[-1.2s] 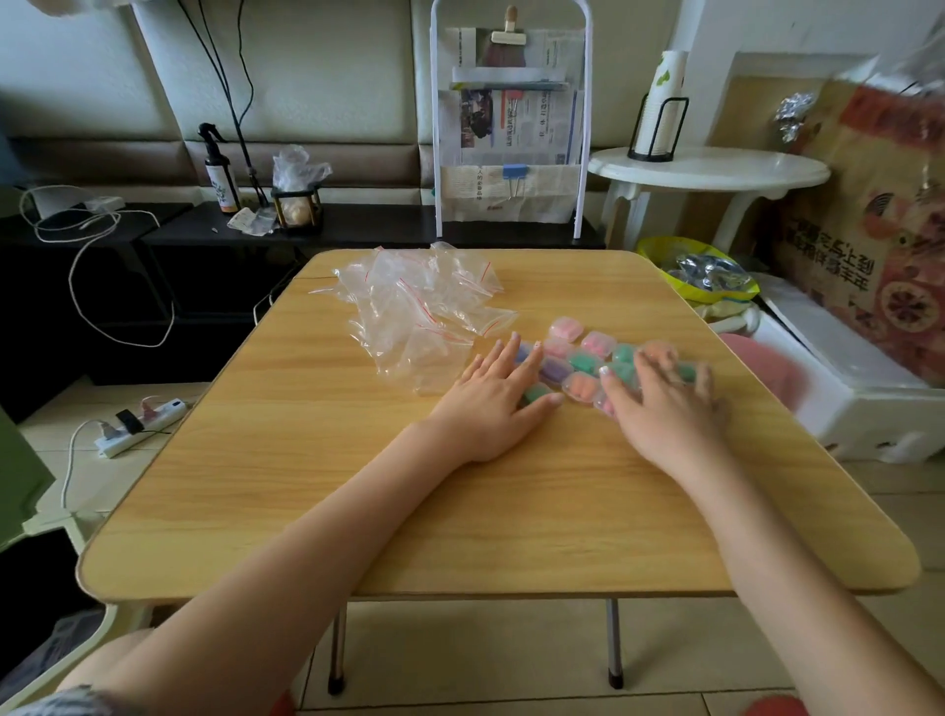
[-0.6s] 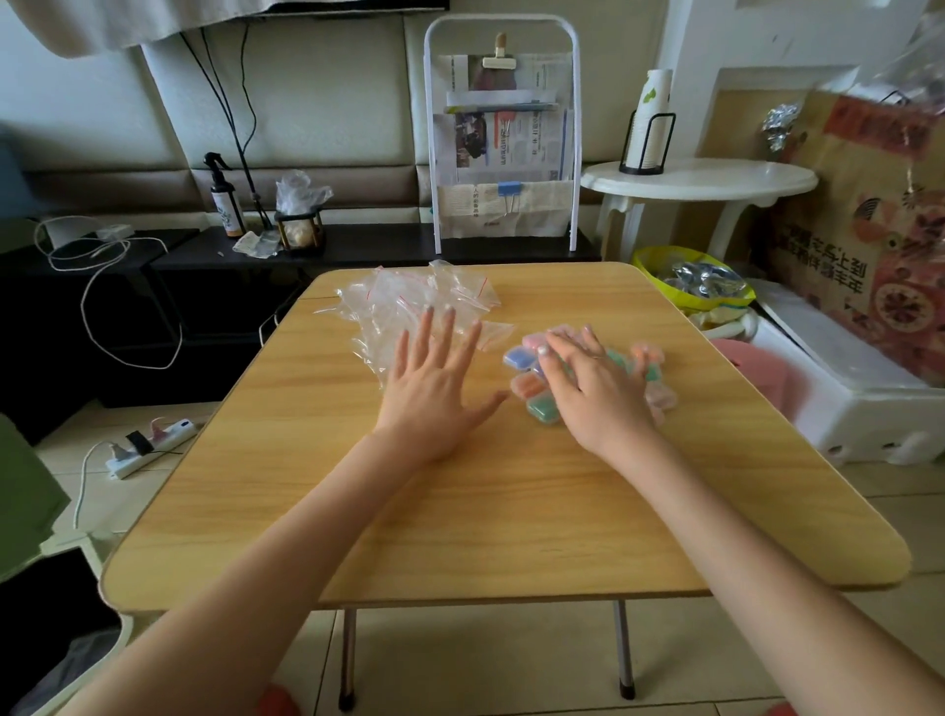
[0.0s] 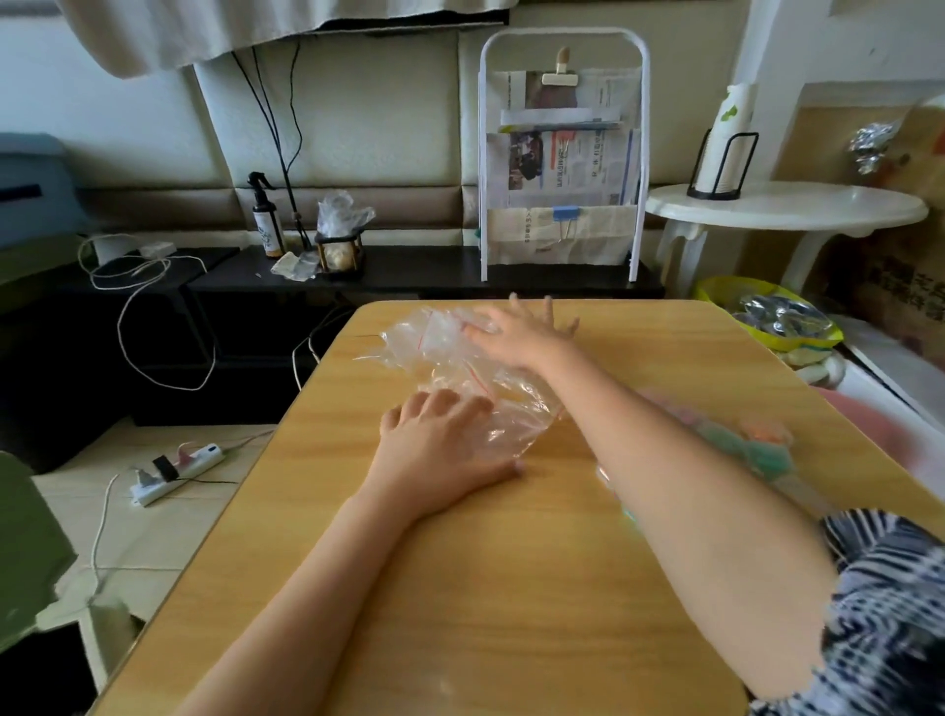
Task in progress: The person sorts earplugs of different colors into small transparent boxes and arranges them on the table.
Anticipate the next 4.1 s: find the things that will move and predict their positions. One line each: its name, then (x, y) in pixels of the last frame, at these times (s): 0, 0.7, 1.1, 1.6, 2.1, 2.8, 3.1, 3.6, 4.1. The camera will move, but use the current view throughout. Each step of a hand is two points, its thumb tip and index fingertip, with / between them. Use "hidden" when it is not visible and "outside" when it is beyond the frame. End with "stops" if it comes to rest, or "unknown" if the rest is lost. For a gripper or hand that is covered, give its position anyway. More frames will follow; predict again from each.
bunch of clear plastic zip bags: (470, 375) (438, 386) (423, 390) (414, 382) (437, 440) (317, 469) outside outside outside
left hand: (526, 465)/(492, 395) (463, 424)/(444, 392) (444, 421)/(428, 404) (438, 385)/(433, 368) (478, 437)/(445, 359) (347, 410)/(343, 441) (0, 484)/outside outside outside
right hand: (457, 328)/(477, 315) (448, 329)/(436, 312) (425, 313)/(425, 351) (411, 363)/(394, 400) (419, 406)/(424, 390) (353, 404)/(319, 418) (22, 477)/outside outside outside

